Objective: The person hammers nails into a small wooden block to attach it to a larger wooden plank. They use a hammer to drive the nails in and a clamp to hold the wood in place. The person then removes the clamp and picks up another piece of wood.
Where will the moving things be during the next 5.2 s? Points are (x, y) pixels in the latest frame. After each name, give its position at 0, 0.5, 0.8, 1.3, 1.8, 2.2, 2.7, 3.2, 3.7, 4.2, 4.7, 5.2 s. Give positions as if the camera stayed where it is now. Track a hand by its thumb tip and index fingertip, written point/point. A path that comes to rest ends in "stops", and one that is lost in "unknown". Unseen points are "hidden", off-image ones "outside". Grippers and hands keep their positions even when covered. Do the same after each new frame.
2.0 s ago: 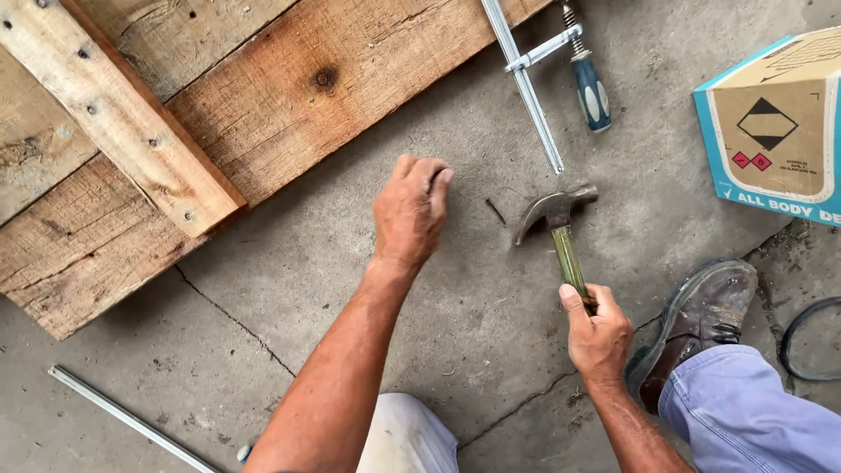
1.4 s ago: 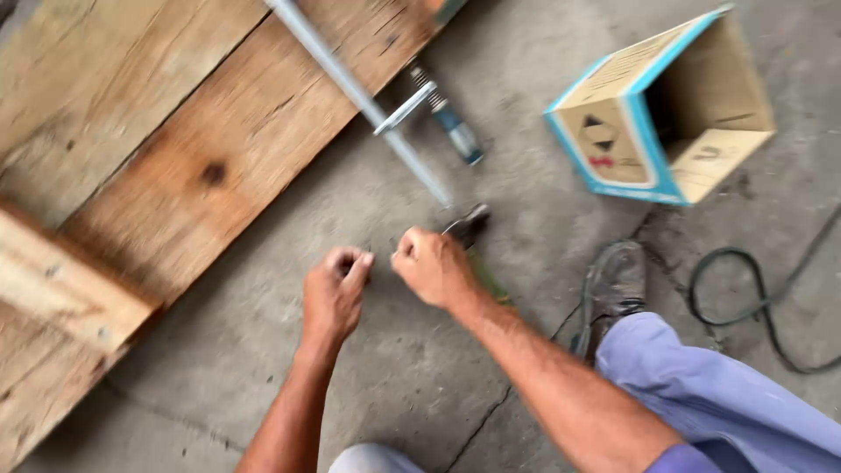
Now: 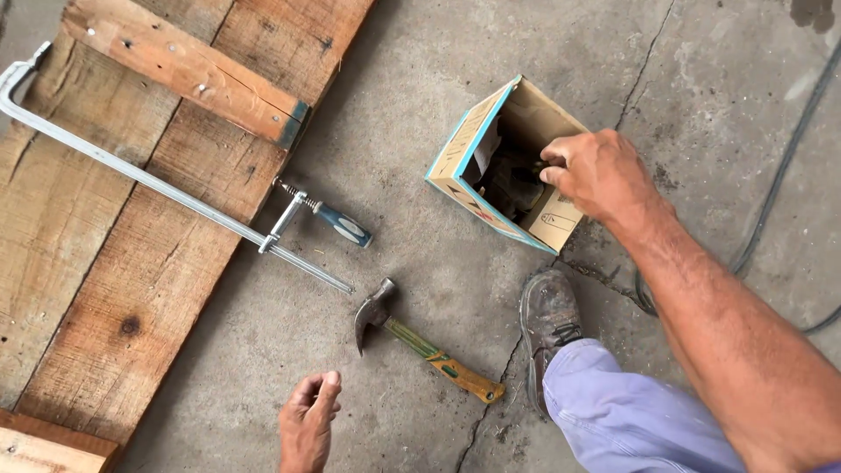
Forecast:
cardboard box with blue edges: (510, 164) (510, 164) (527, 159) (504, 170) (454, 231) (482, 205) stops
steel bar clamp with blue handle: (171, 193) (171, 193) (171, 193) (171, 193) (171, 193) (179, 193) (162, 196) (167, 191) (175, 179) (173, 160) (200, 181) (205, 189)
left hand: (333, 375)/(341, 383) (302, 407)/(298, 408) (288, 389)/(277, 398) (302, 388)/(276, 399) (296, 379)/(278, 387) (294, 258)/(319, 265) (269, 265)/(299, 275) (228, 266)/(294, 278) (233, 252)/(293, 267) (235, 244)/(290, 256) (262, 249)/(314, 258) (288, 278)/(330, 286)
right hand: (548, 170)/(544, 157) (531, 156)/(526, 153) (507, 150)/(512, 149) (529, 164)/(539, 164) (390, 273)/(387, 249) (393, 257)/(405, 227) (304, 234)/(305, 238) (313, 233)/(321, 249) (310, 244)/(323, 251) (319, 245)/(322, 242) (336, 250)/(336, 244) (350, 284)/(350, 278)

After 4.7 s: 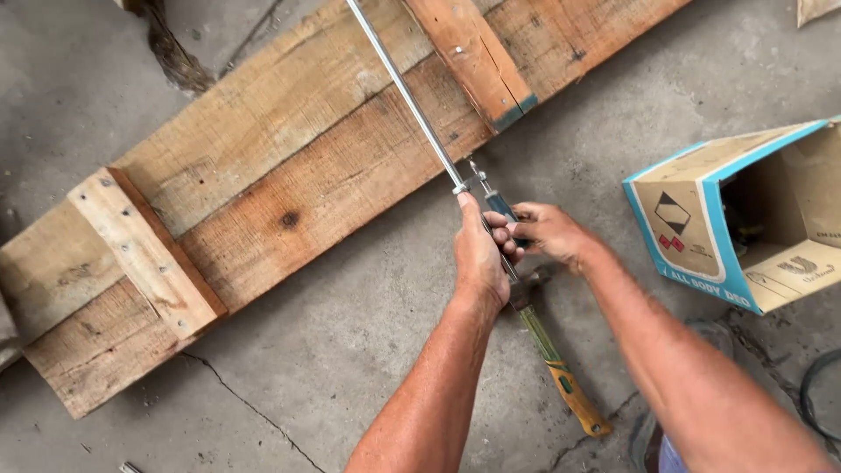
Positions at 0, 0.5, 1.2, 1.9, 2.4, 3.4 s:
steel bar clamp with blue handle: (420, 118) (420, 127) (457, 176) (454, 183) (443, 199) (414, 202)
joined wooden planks with cross blocks: (322, 138) (322, 138) (388, 180) (395, 181) (386, 177) (386, 177)
left hand: (461, 194)/(502, 221) (467, 230)/(499, 253) (489, 304)/(508, 340) (503, 311)/(507, 341) (483, 314)/(486, 341) (422, 292)/(449, 286)
right hand: (505, 223)/(502, 218) (499, 261)/(499, 256) (520, 325)/(533, 334) (507, 318)/(515, 334) (497, 328)/(509, 309) (492, 323)/(516, 301)

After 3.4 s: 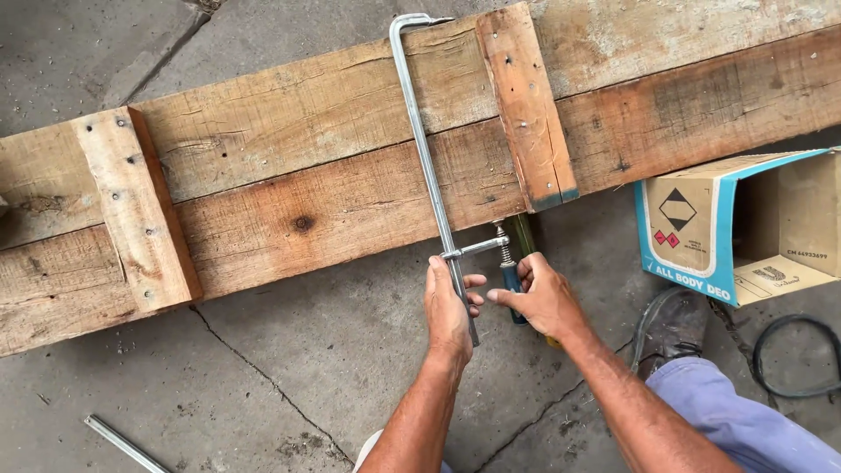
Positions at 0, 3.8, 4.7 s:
steel bar clamp with blue handle: (428, 171) hidden (445, 357)
left hand: (433, 260)/(455, 257) (62, 394)/(98, 365) (284, 373)/(179, 355)

